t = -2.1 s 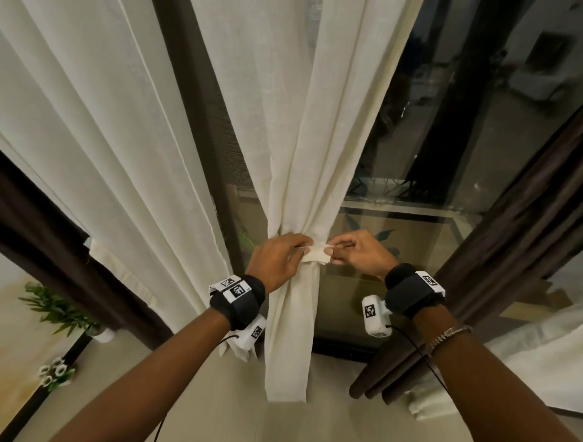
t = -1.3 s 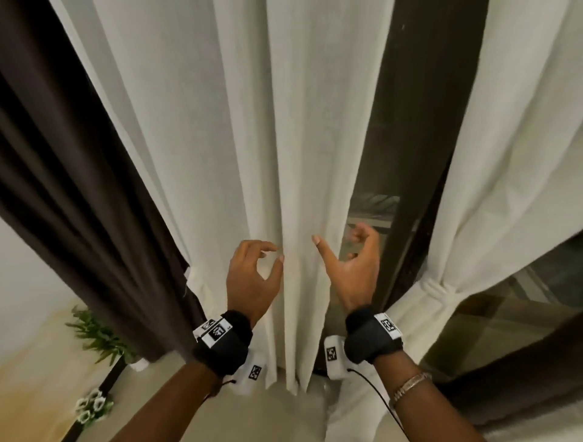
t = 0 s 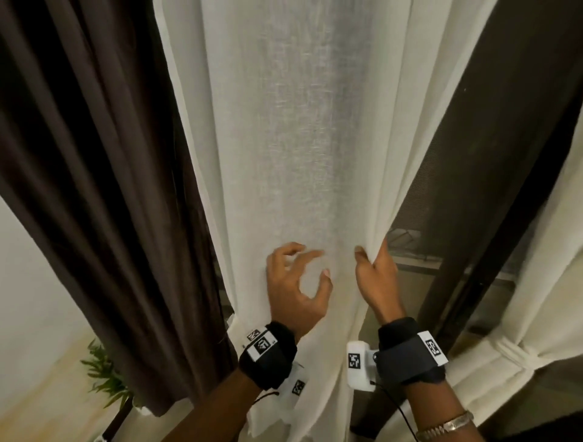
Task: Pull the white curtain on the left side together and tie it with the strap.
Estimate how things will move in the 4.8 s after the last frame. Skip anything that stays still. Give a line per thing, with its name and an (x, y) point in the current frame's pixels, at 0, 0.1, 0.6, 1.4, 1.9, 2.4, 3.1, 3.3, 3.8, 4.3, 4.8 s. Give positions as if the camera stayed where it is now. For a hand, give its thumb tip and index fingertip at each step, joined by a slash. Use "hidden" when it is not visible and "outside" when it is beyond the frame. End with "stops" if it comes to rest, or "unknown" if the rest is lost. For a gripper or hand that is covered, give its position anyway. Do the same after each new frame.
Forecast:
white sheer curtain: (305, 182) (307, 185) (296, 206) (304, 226) (339, 228) (334, 232) (326, 237) (320, 236) (314, 237) (319, 243) (298, 254)
white curtain strap: (234, 330) (234, 330) (234, 330) (234, 330) (234, 330) (304, 354) (323, 362) (323, 369) (317, 359) (340, 340) (324, 346)
left hand: (326, 272)/(323, 254) (283, 254)/(257, 234) (324, 286)/(325, 262) (286, 293)/(290, 283) (297, 343)/(290, 331) (311, 342)/(304, 354) (322, 350)/(310, 313) (332, 342)/(320, 299) (308, 327)/(304, 340) (313, 361)/(313, 379) (312, 366)/(309, 335)
right hand: (357, 247)/(365, 228) (363, 255)/(367, 237) (294, 246)/(312, 235) (308, 259)/(311, 246) (335, 285)/(333, 272) (331, 281)/(329, 267) (324, 309)/(313, 291) (313, 307)/(308, 305) (307, 377)/(319, 369) (356, 330)/(360, 326) (301, 346)/(296, 335)

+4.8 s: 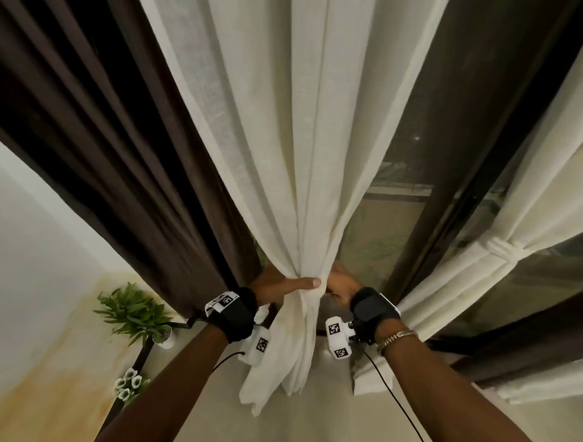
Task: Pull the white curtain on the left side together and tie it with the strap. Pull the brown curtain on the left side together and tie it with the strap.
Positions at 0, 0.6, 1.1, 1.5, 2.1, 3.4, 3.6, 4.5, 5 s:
white sheer curtain: (296, 182) (298, 180) (348, 182) (340, 180) (345, 174) (338, 172) (349, 169) (316, 112) (316, 112)
white curtain strap: (328, 270) (310, 278) (292, 275) (324, 291) (321, 269) (327, 258) (332, 262) (294, 255) (294, 255)
left hand: (320, 284)/(314, 260) (318, 261)/(310, 248) (291, 277)/(299, 273) (315, 306)/(333, 283) (320, 282)/(317, 275) (336, 268)/(333, 255) (350, 271)/(341, 247) (253, 201)/(244, 188) (109, 160)/(94, 149)
right hand: (306, 270)/(300, 261) (315, 288)/(301, 261) (329, 247)/(334, 250) (323, 246)/(324, 249) (325, 247)/(326, 249) (330, 258)/(323, 257) (332, 257)/(328, 252) (299, 207)/(311, 225) (121, 114)/(178, 87)

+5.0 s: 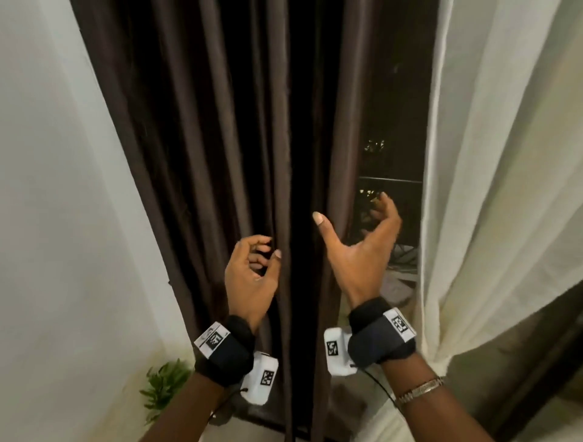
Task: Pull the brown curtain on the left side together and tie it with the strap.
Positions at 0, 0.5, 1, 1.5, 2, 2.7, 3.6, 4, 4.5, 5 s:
dark brown curtain: (255, 191) (263, 161) (269, 166) (238, 144) (239, 162) (258, 159) (262, 224) (254, 231) (244, 236) (247, 237)
brown curtain strap: hidden hidden (178, 264) hidden hidden hidden (217, 324) (225, 315) (224, 317) (224, 320)
left hand: (279, 253)/(271, 242) (298, 217)/(293, 205) (253, 200)/(210, 180) (237, 195)/(229, 178) (169, 202)/(120, 188) (231, 266)/(239, 239) (225, 314)/(238, 304) (231, 318)/(239, 314) (234, 306)/(239, 302) (233, 306)/(236, 305)
right hand: (323, 219)/(371, 200) (370, 207)/(380, 189) (344, 197)/(344, 179) (275, 183)/(281, 168) (279, 218)/(287, 194) (231, 211)/(234, 215) (234, 278)/(226, 274) (229, 329)/(228, 315) (209, 326)/(268, 292) (229, 316)/(235, 305)

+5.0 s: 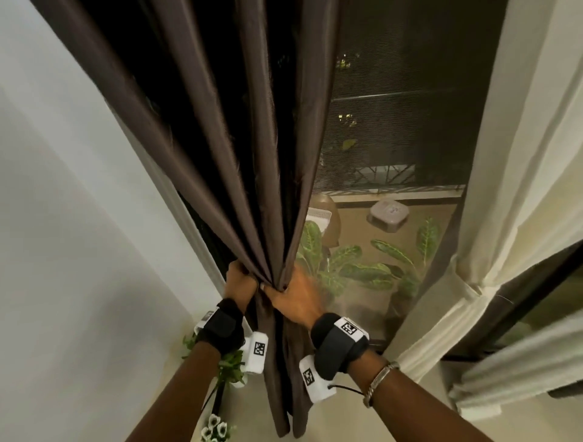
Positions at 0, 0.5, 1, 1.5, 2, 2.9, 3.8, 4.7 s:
dark brown curtain: (255, 191) (256, 193) (272, 199) (283, 197) (275, 192) (267, 191) (264, 184) (272, 191)
brown curtain strap: (256, 286) (256, 288) (240, 304) (229, 282) (227, 287) (252, 302) (287, 276) (301, 282)
left hand: (261, 269)/(264, 267) (265, 269)/(269, 256) (253, 279)/(260, 269) (229, 269)/(236, 271) (242, 284)/(246, 282) (261, 286)/(265, 284) (286, 280)/(288, 249) (297, 287)/(303, 284)
right hand: (264, 283)/(266, 268) (259, 287)/(274, 269) (272, 290)/(281, 266) (289, 279)/(298, 255) (281, 292)/(285, 271) (278, 291)/(284, 269) (285, 282)/(287, 274) (305, 275)/(311, 275)

